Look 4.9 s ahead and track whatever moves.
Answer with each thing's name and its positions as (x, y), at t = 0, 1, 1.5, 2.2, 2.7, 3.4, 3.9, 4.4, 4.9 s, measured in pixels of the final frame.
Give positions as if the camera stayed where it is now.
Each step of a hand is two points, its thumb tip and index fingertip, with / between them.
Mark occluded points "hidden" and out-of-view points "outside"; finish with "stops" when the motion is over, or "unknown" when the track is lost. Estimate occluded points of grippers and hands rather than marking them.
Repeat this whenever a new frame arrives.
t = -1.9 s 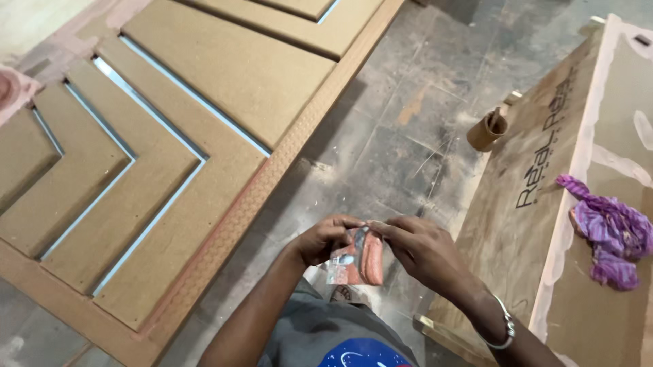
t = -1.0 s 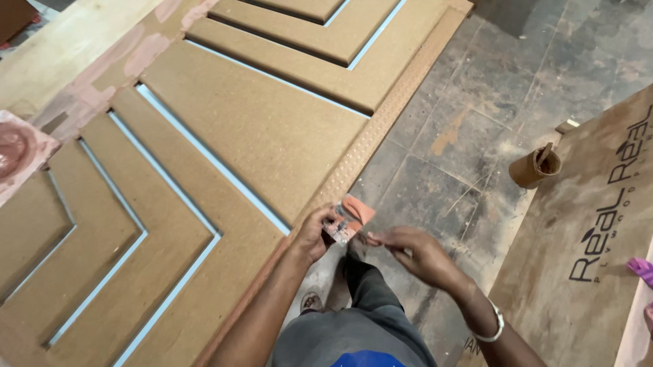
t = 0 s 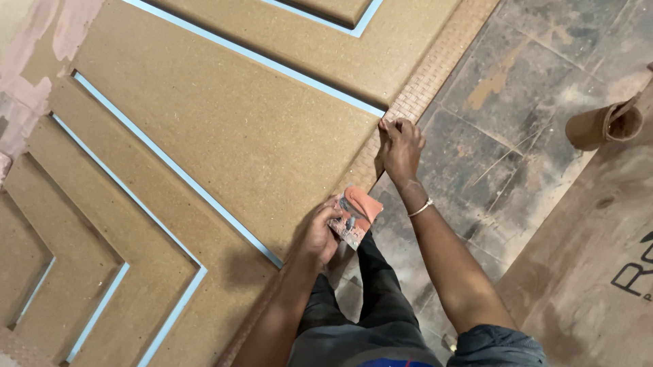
metal scraper blade with orange putty: (355, 216) (327, 225) (304, 232) (324, 315) (322, 287) (279, 180) (276, 152) (271, 155) (276, 166)
left hand: (337, 211)/(343, 195) (311, 220)/(318, 205) (288, 228)/(299, 210) (311, 299)/(346, 287) (302, 275)/(325, 255) (262, 185)/(262, 174) (274, 167)/(264, 158) (272, 169)/(267, 163) (279, 180)/(274, 174)
right hand: (388, 137)/(385, 124) (371, 156)/(369, 152) (350, 179)/(342, 166) (387, 348)/(343, 343) (356, 310)/(318, 286) (302, 166)/(277, 177) (228, 138)/(219, 148) (217, 150)/(212, 153) (220, 139)/(221, 158)

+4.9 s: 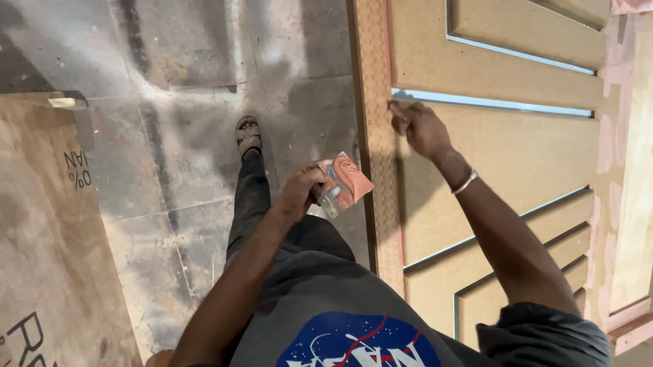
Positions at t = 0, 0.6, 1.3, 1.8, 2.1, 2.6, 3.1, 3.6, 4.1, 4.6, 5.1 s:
metal scraper blade with orange putty: (341, 185) (348, 186) (346, 198) (351, 193) (344, 185) (334, 181) (325, 185) (329, 175) (332, 178) (329, 173) (344, 204)
left hand: (323, 177)/(334, 174) (330, 177)/(336, 179) (334, 186)/(326, 188) (339, 181)/(350, 167) (328, 176)/(341, 168) (318, 166)/(321, 174) (311, 176)/(319, 171) (314, 166)/(325, 157) (316, 168)/(328, 159) (314, 164)/(325, 159) (337, 190)/(353, 187)
right hand: (407, 122)/(387, 107) (403, 111)/(395, 96) (406, 202)/(363, 182) (388, 219)/(358, 198) (396, 144)/(385, 140) (383, 140)/(384, 116) (395, 148)/(377, 130) (394, 154)/(375, 136) (401, 164)/(382, 148) (398, 167)/(379, 153) (394, 218)/(365, 196)

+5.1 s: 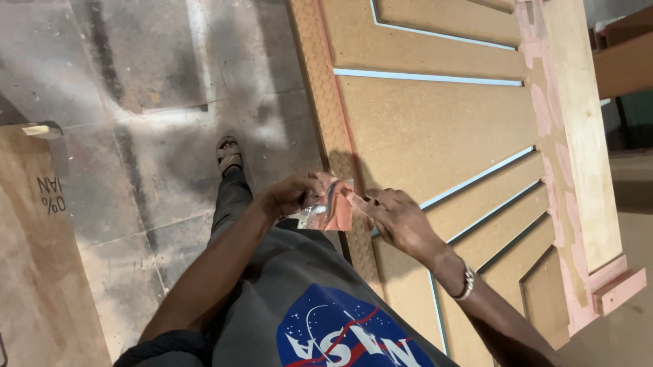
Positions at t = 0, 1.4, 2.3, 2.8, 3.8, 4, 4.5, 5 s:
metal scraper blade with orange putty: (329, 205) (322, 177) (337, 172) (380, 189) (314, 101) (314, 99) (327, 103) (293, 174)
left hand: (323, 191)/(338, 190) (307, 166)/(320, 163) (329, 158)/(350, 158) (377, 172)/(404, 176) (317, 81)/(338, 91) (317, 79)/(335, 90) (334, 85)/(350, 104) (310, 152)/(322, 160)
right hand: (374, 216)/(352, 190) (373, 157)/(365, 138) (397, 206)/(391, 183) (456, 235)/(449, 190) (346, 121)/(363, 95) (354, 139)/(372, 112) (363, 229)/(388, 204) (341, 258)/(373, 234)

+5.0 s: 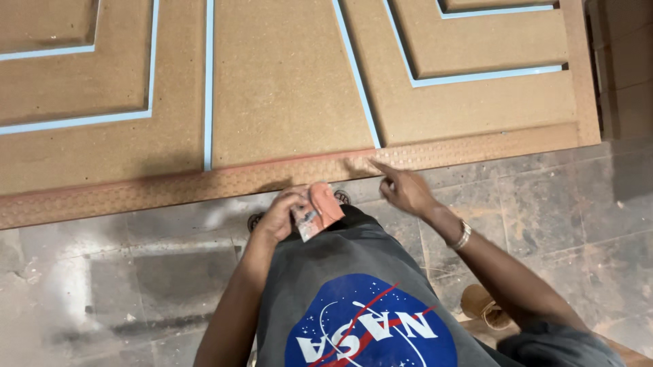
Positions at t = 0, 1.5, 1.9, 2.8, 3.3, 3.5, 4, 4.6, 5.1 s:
metal scraper blade with orange putty: (316, 211) (194, 222) (223, 254) (404, 245) (480, 183) (511, 162) (511, 158) (510, 145) (538, 145)
left hand: (302, 198)/(309, 187) (184, 209)/(205, 199) (219, 236)/(246, 235) (409, 230)/(428, 236) (483, 165)/(492, 168) (507, 147)/(514, 146) (504, 145)/(509, 143) (502, 134)/(507, 130) (532, 128)/(536, 127)
right hand: (383, 188)/(370, 160) (258, 204)/(271, 205) (237, 281)/(241, 233) (470, 299)/(469, 263) (530, 227)/(534, 198) (569, 207)/(565, 182) (557, 144)/(570, 125) (536, 166)/(538, 142) (586, 137)/(587, 130)

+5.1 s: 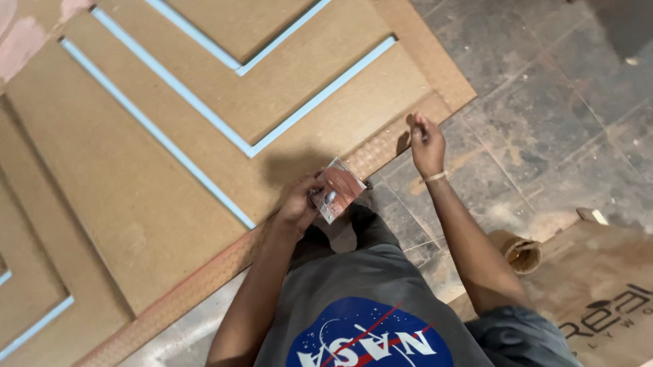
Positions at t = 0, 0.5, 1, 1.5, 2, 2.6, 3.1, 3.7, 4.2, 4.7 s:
metal scraper blade with orange putty: (337, 191) (343, 197) (340, 199) (326, 201) (312, 203) (239, 243) (244, 262) (311, 192) (326, 154) (325, 157)
left hand: (319, 181)/(330, 171) (329, 189)/(344, 177) (327, 190)/(340, 179) (313, 191)/(326, 180) (298, 192)/(309, 183) (223, 234)/(245, 223) (223, 240)/(242, 225) (301, 183)/(328, 173) (312, 150)/(320, 144) (309, 150)/(321, 140)
right hand: (416, 127)/(415, 118) (420, 120)/(424, 98) (432, 117)/(430, 103) (430, 116)/(427, 109) (396, 135)/(392, 116) (288, 251)/(231, 235) (235, 288)/(205, 256) (364, 198)/(330, 174) (400, 136)/(384, 119) (410, 81)/(410, 75)

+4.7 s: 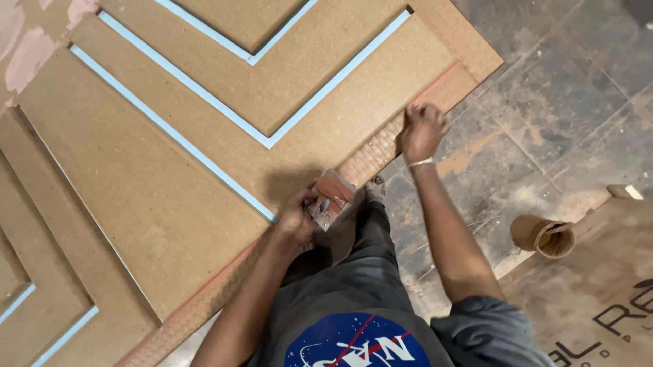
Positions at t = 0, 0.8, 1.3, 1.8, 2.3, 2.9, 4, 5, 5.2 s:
metal scraper blade with orange putty: (330, 200) (324, 200) (325, 210) (325, 215) (313, 248) (253, 296) (286, 244) (305, 241) (298, 242)
left hand: (313, 195)/(324, 182) (308, 193)/(319, 179) (308, 202)/(316, 188) (307, 208)/(315, 196) (291, 236)/(310, 216) (235, 292)/(256, 275) (269, 234)/(272, 234) (287, 237)/(301, 225) (280, 240)/(293, 226)
right hand: (409, 116)/(408, 111) (413, 115)/(411, 110) (419, 114)/(418, 111) (419, 120)/(418, 120) (342, 252)/(307, 231) (304, 321)/(246, 313) (360, 215)/(355, 196) (383, 156)/(379, 146) (357, 179)/(353, 168)

